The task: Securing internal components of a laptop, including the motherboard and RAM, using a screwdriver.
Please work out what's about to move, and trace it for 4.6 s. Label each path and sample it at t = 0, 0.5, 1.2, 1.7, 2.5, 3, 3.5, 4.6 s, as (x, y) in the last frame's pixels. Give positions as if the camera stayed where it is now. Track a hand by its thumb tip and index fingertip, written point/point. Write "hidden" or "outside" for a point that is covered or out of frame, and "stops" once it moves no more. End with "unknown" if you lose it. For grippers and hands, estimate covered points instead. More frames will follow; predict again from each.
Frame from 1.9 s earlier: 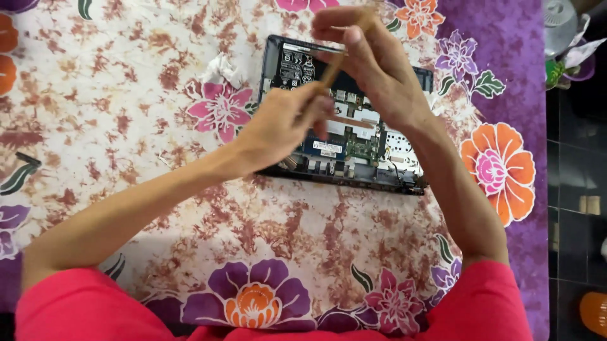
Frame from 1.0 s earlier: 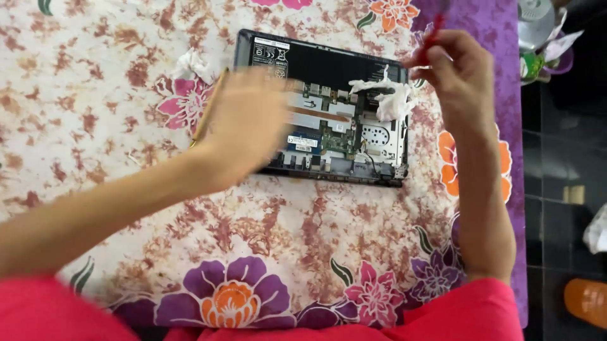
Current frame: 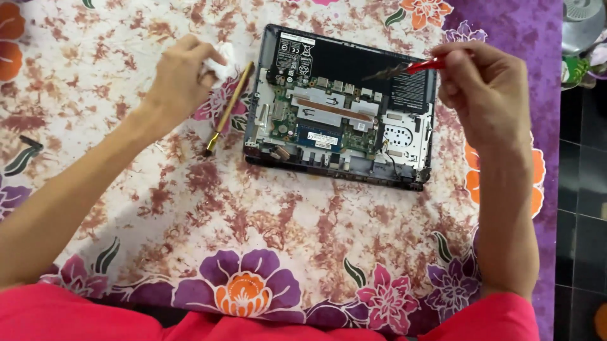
red screwdriver: (422, 66) (360, 86) (355, 83) (361, 80) (361, 85) (361, 86) (353, 83) (359, 87)
left hand: (205, 77)/(220, 67) (301, 95)/(311, 92) (306, 99)/(323, 102) (305, 99)/(329, 98) (306, 102)/(328, 100) (307, 103)/(328, 100) (328, 94)/(341, 74) (361, 97)/(368, 88)
right hand: (447, 56)/(436, 54) (361, 85)/(361, 78) (357, 78)/(354, 76) (363, 66)/(364, 70) (363, 67)/(365, 77) (359, 70)/(363, 80) (356, 84)/(352, 82) (355, 78)/(360, 76)

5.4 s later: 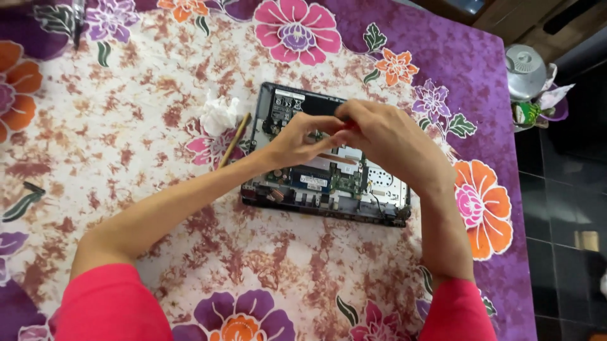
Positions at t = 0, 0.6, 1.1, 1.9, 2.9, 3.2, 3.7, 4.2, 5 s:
red screwdriver: (348, 127) (346, 134) (348, 135) (352, 127) (343, 125) (346, 127) (371, 107) (375, 102) (343, 114)
left hand: (345, 141)/(355, 135) (348, 146)/(348, 138) (347, 140)/(351, 136) (345, 140)/(352, 132) (347, 139)/(349, 131) (338, 131)/(347, 125) (339, 129)/(345, 115) (338, 126)/(341, 119) (326, 103)/(333, 99)
right hand: (338, 136)/(343, 131) (348, 135)/(350, 139) (345, 139)/(346, 135) (341, 136)/(348, 132) (341, 134)/(344, 127) (350, 126)/(354, 131) (372, 104)/(378, 101) (377, 96)/(384, 95) (343, 111)/(349, 108)

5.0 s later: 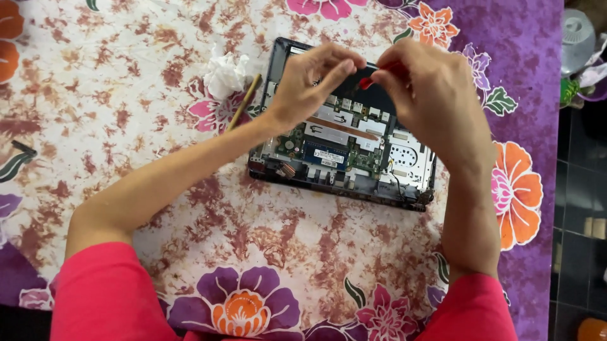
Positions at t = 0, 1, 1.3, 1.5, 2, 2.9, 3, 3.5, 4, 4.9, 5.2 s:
red screwdriver: (374, 79) (320, 98) (319, 99) (320, 93) (308, 93) (304, 91) (303, 92) (304, 90) (298, 90) (305, 91) (301, 85)
left hand: (353, 65)/(361, 60) (312, 108)/(325, 104) (308, 103)/(325, 106) (311, 110)/(328, 107) (311, 107)/(320, 97) (306, 99)/(313, 97) (307, 101)/(308, 97) (305, 98)/(312, 93) (309, 100)/(307, 87) (307, 100)/(309, 94) (305, 103)/(297, 100)
right hand: (374, 75)/(382, 71) (325, 91)/(331, 91) (321, 92)/(329, 93) (317, 86)/(333, 90) (332, 89)/(317, 101) (318, 87)/(308, 100) (316, 93)/(304, 97) (330, 89)/(308, 89) (319, 86)/(288, 76) (319, 96)/(306, 93) (296, 96)/(307, 90)

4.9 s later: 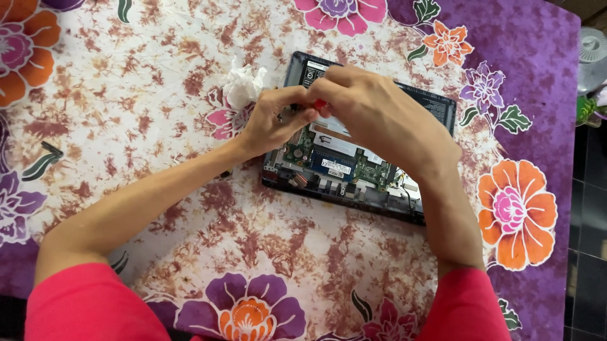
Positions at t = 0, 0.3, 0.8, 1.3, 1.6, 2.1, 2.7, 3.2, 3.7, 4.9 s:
red screwdriver: (320, 105) (317, 99) (318, 102) (318, 104) (315, 102) (316, 103) (353, 78) (351, 77) (339, 92) (338, 118)
left hand: (321, 113)/(323, 108) (319, 116)/(311, 113) (322, 116)/(315, 108) (320, 115)/(320, 106) (319, 116)/(314, 109) (320, 113)/(321, 106) (313, 102)/(315, 90) (315, 104)/(315, 99) (314, 105)/(321, 97) (327, 138)/(331, 123)
right hand: (334, 110)/(321, 107) (312, 110)/(323, 105) (319, 108)/(327, 100) (332, 105)/(327, 106) (323, 109)/(323, 106) (326, 106)/(310, 93) (355, 79)/(361, 72) (355, 75)/(363, 67) (340, 92)/(352, 92) (347, 112)/(363, 124)

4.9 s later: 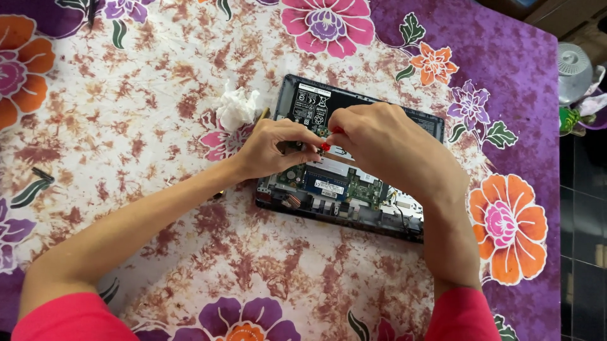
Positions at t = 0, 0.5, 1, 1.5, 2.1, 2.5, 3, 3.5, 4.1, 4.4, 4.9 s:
red screwdriver: (329, 141) (329, 142) (328, 142) (331, 150) (335, 136) (339, 134) (339, 141) (338, 140) (355, 126) (426, 80) (444, 82)
left hand: (319, 160)/(323, 145) (320, 161)/(324, 146) (320, 160)/(325, 146) (322, 167)/(326, 150) (344, 151)/(336, 148) (349, 153)/(331, 158) (345, 150)/(342, 152) (341, 149)/(345, 142) (344, 143)/(349, 129) (362, 119)/(364, 103) (376, 90)/(385, 74)
right hand: (338, 136)/(354, 148) (338, 139)/(354, 151) (337, 138)/(352, 151) (336, 159)/(338, 158) (338, 152)/(338, 150) (344, 147)/(339, 142) (342, 151)/(335, 145) (347, 145)/(342, 145) (366, 136)/(354, 130) (435, 61)/(435, 67) (441, 68)/(441, 69)

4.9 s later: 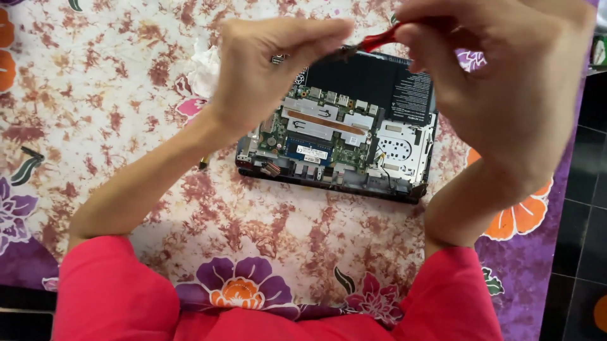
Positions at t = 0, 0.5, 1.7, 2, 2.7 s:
red screwdriver: (381, 40) (367, 58) (205, 105) (203, 108) (194, 118)
heatsink plate with copper pipe: (326, 122) (326, 122) (321, 120) (319, 119) (311, 103)
left hand: (336, 45)/(342, 26) (326, 63)/(332, 20) (210, 123)/(203, 110) (266, 122)/(265, 98) (278, 108)/(299, 94)
right hand: (407, 12)/(404, 14) (384, 42)/(381, 39) (346, 146)/(341, 112) (348, 143)/(335, 116) (360, 105)/(359, 95)

